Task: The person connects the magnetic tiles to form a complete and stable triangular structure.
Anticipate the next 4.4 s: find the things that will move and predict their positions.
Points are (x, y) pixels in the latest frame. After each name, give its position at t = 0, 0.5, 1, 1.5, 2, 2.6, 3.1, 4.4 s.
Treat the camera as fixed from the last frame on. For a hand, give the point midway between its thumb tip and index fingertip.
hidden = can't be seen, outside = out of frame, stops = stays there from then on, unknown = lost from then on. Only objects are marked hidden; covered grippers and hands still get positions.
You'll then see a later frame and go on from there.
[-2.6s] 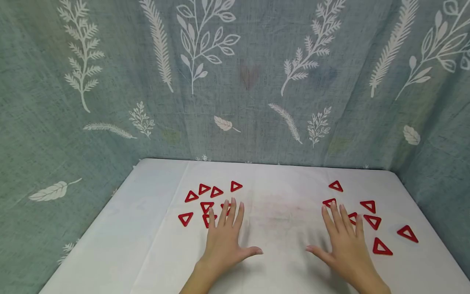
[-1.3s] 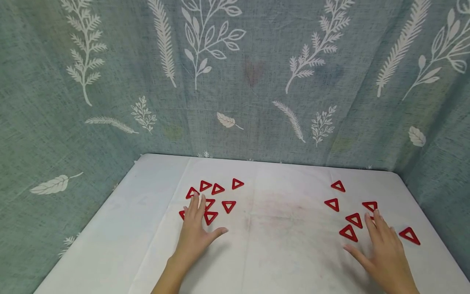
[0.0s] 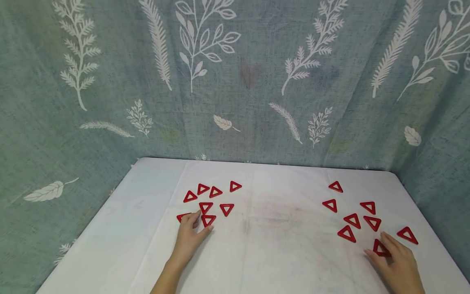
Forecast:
red triangular magnetic tile: (208, 220) (208, 219) (211, 224) (215, 226) (217, 228) (219, 235) (220, 235) (228, 234)
red triangular magnetic tile: (380, 248) (381, 248) (378, 252) (372, 254) (370, 255) (364, 258) (360, 258) (332, 251)
left hand: (198, 217) (199, 218) (202, 223) (204, 225) (208, 227) (210, 234) (211, 234) (218, 234)
right hand: (363, 241) (368, 247) (365, 250) (357, 252) (357, 254) (353, 256) (348, 257) (320, 250)

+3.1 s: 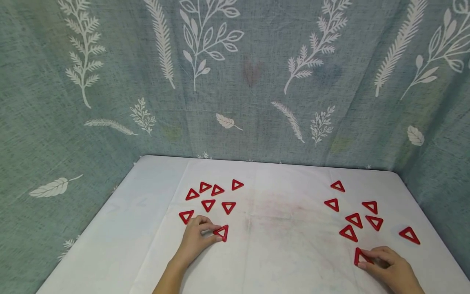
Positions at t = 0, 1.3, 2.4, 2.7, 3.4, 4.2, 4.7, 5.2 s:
red triangular magnetic tile: (222, 233) (229, 232) (247, 237) (252, 238) (264, 239) stops
red triangular magnetic tile: (361, 257) (333, 249) (312, 246) (304, 244) (292, 242) (280, 239) stops
left hand: (213, 232) (220, 231) (237, 235) (242, 236) (254, 237) (258, 236) stops
right hand: (350, 256) (321, 249) (299, 244) (292, 243) (280, 243) (269, 239) stops

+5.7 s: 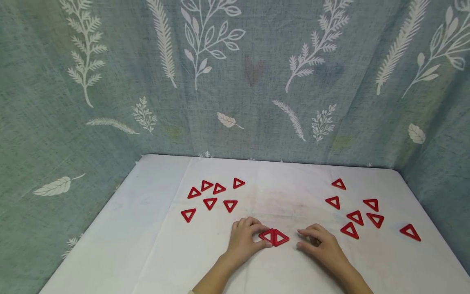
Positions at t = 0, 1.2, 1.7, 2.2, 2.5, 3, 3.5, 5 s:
red triangular magnetic tile: (350, 230) (350, 230) (347, 230) (336, 232) (330, 236) (318, 237) (308, 239) (292, 241)
right hand: (287, 237) (343, 229) (340, 229) (328, 232) (320, 235) (306, 236) (298, 239) (281, 239)

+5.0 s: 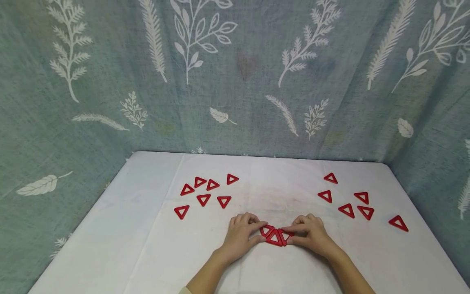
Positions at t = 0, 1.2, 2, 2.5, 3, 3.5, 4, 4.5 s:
red triangular magnetic tile: (285, 236) (280, 230) (280, 230) (280, 229) (280, 227) stops
red triangular magnetic tile: (347, 210) (347, 210) (347, 210) (347, 210) (347, 210) (346, 210) (336, 214) (325, 219)
right hand: (274, 235) (286, 224) (307, 212) (324, 205) (337, 205) (337, 210) (327, 213) (316, 217)

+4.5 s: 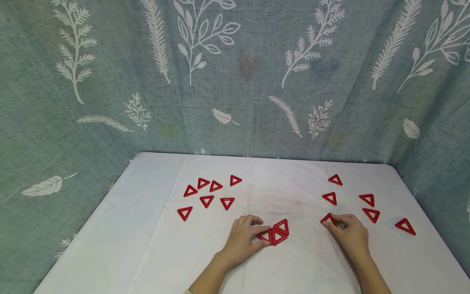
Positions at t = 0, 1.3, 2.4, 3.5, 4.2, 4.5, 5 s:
red triangular magnetic tile: (266, 235) (264, 232) (268, 236) (268, 254) stops
red triangular magnetic tile: (278, 236) (275, 230) (276, 233) (273, 244) stops
red triangular magnetic tile: (282, 227) (277, 219) (274, 220) (268, 231) stops
red triangular magnetic tile: (329, 220) (300, 231) (287, 236) (286, 243) (283, 242) (282, 239) (279, 239)
right hand: (320, 219) (288, 230) (275, 236) (273, 242) (276, 242) (274, 240) (270, 240)

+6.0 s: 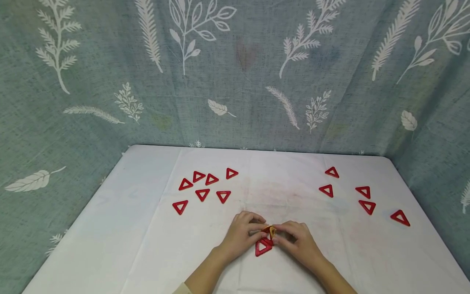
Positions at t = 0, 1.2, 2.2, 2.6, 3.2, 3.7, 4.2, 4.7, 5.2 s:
red triangular magnetic tile: (262, 247) (260, 234) (264, 231) (268, 234) (267, 232) (267, 225) (268, 212) (270, 197) (271, 181)
red triangular magnetic tile: (267, 239) (271, 236) (271, 236) (272, 237) (271, 236) (270, 230) (271, 216) (273, 201) (273, 186)
red triangular magnetic tile: (267, 229) (273, 231) (272, 230) (273, 231) (273, 229) (274, 224) (275, 212) (276, 197) (276, 181)
red triangular magnetic tile: (272, 234) (275, 238) (274, 237) (273, 239) (273, 236) (271, 228) (272, 214) (273, 199) (274, 183)
left hand: (259, 231) (254, 232) (256, 229) (260, 232) (260, 233) (257, 229) (258, 214) (259, 200) (259, 184)
right hand: (265, 233) (269, 235) (269, 235) (268, 236) (268, 235) (269, 231) (269, 218) (270, 202) (270, 186)

